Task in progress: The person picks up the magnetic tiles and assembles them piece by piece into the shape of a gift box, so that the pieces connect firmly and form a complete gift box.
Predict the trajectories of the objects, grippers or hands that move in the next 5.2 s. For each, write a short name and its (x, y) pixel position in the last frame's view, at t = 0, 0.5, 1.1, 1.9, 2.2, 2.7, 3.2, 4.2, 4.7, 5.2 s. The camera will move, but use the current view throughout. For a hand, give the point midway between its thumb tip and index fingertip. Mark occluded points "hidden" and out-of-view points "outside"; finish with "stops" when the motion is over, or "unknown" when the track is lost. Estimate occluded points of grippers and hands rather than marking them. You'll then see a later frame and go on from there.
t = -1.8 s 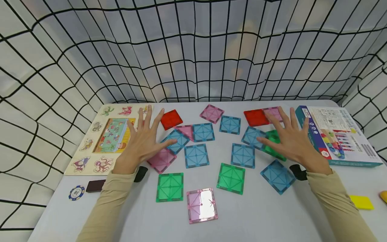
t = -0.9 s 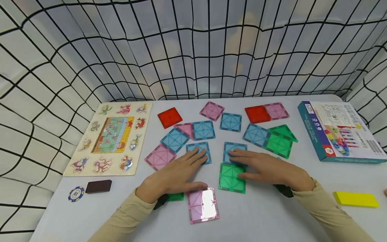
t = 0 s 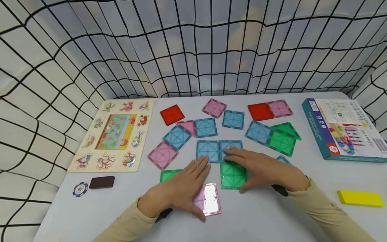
pink square magnetic tile: (206, 200) (209, 175) (207, 180) stops
blue square magnetic tile: (282, 166) (282, 166) (282, 166) (264, 165) (254, 156) stops
green square magnetic tile: (172, 181) (172, 181) (172, 181) (172, 181) (172, 181) (172, 181) (172, 181) (180, 182) (180, 179) (180, 177)
green square magnetic tile: (282, 142) (282, 142) (282, 142) (282, 142) (282, 142) (282, 142) (282, 142) (282, 142) (283, 143) (288, 148)
left hand: (201, 190) (205, 174) stops
right hand: (222, 174) (224, 174) (257, 150) (250, 169) (240, 160) (261, 152) (246, 173) (244, 170) (269, 156) (273, 156)

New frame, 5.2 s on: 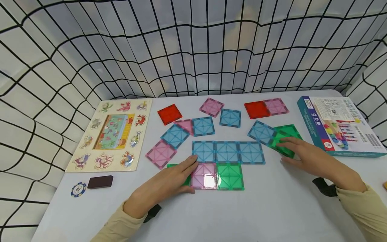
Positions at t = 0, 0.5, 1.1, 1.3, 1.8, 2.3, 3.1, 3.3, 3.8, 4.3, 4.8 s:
blue square magnetic tile: (252, 153) (252, 153) (252, 153) (252, 153) (252, 153) (251, 152) (258, 147) (252, 147) (246, 148) (240, 150) (253, 145)
blue square magnetic tile: (262, 132) (261, 132) (262, 131) (263, 129) (252, 150) (251, 151) (258, 146) (253, 146) (256, 148) (273, 150) (274, 179)
left hand: (189, 177) (188, 178) (188, 177) (189, 177) (189, 177) (208, 173) (235, 150) (238, 143) (231, 147) (229, 144) (243, 135)
right hand: (269, 153) (251, 137) (255, 133) (258, 130) (243, 148) (237, 153) (246, 148) (242, 147) (240, 149) (258, 151) (258, 179)

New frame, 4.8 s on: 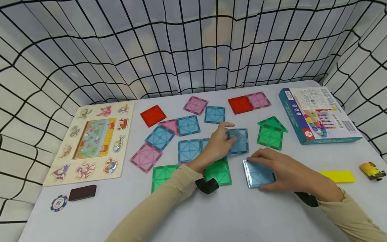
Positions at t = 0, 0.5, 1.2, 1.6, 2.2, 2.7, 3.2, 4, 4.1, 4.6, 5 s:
blue square magnetic tile: (238, 141) (241, 146) (231, 145) stops
blue square magnetic tile: (259, 173) (249, 172) (236, 169) stops
pink square magnetic tile: (146, 157) (146, 157) (146, 157) (146, 157) (146, 156) (142, 155) (146, 156) (159, 153) stops
blue square magnetic tile: (215, 114) (215, 114) (215, 114) (215, 114) (215, 114) (215, 114) (215, 114) (215, 114) (215, 114) (212, 128) (211, 128)
blue square magnetic tile: (160, 138) (160, 138) (160, 138) (160, 138) (160, 138) (158, 137) (161, 127) stops
pink triangular magnetic tile: (171, 125) (171, 125) (171, 125) (171, 125) (171, 125) (171, 125) (173, 117) (173, 118) stops
left hand: (227, 132) (227, 142) (204, 170) (198, 166) (146, 160) (147, 166) (150, 165) (164, 145) (166, 143) (182, 136) (181, 145)
right hand: (244, 174) (234, 176) (229, 165) (229, 167) (186, 154) (160, 148) (160, 139) (175, 129) (185, 124) (203, 142) (204, 151)

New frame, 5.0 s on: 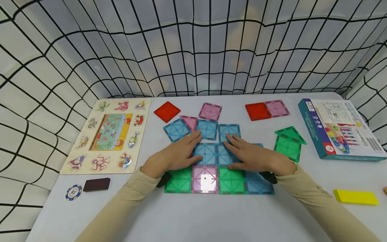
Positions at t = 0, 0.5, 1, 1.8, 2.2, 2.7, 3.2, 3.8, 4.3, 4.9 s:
pink square magnetic tile: (210, 112) (208, 116) (208, 116) (208, 115) (207, 111) (235, 166) (241, 204) stops
left hand: (195, 147) (188, 144) (178, 137) (178, 137) (179, 137) (203, 173) unknown
right hand: (218, 154) (201, 149) (200, 152) (200, 115) (198, 106) (227, 156) (226, 198) (219, 199) (194, 144) (181, 130)

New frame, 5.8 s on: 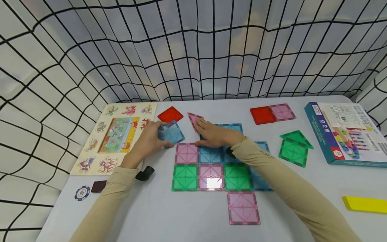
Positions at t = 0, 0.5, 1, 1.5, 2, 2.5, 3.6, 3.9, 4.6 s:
green square magnetic tile: (185, 177) (185, 177) (185, 177) (185, 177) (185, 177) (185, 177) (186, 174) (191, 171) (194, 171)
pink square magnetic tile: (187, 153) (187, 153) (187, 153) (187, 153) (187, 153) (187, 153) (189, 149) (194, 146) (195, 144)
blue square magnetic tile: (171, 133) (187, 152) (211, 206) (214, 206) (215, 206) (215, 206) (215, 206) (215, 206) (212, 193)
left hand: (163, 134) (178, 149) (203, 197) (210, 205) (177, 162) (165, 157) (171, 151) (181, 148) (187, 149)
right hand: (187, 134) (192, 139) (225, 175) (234, 197) (251, 169) (258, 162) (245, 179) (219, 209) (222, 199)

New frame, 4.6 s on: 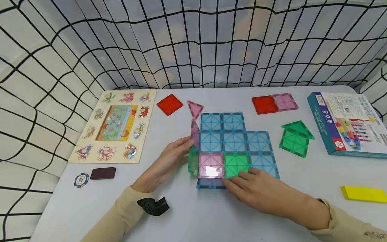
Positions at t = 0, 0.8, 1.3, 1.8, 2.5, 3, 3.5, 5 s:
blue square magnetic tile: (259, 141) (259, 141) (259, 141) (259, 141) (251, 136) stops
blue square magnetic tile: (264, 165) (264, 165) (264, 165) (265, 166) (255, 159) stops
blue square magnetic tile: (212, 184) (210, 176) stops
left hand: (187, 139) (190, 140) (185, 122) (192, 122) (193, 123) (190, 115) (188, 113) (191, 120)
right hand: (221, 189) (219, 177) (252, 135) (263, 129) (249, 133) (242, 112) (245, 107) (243, 123)

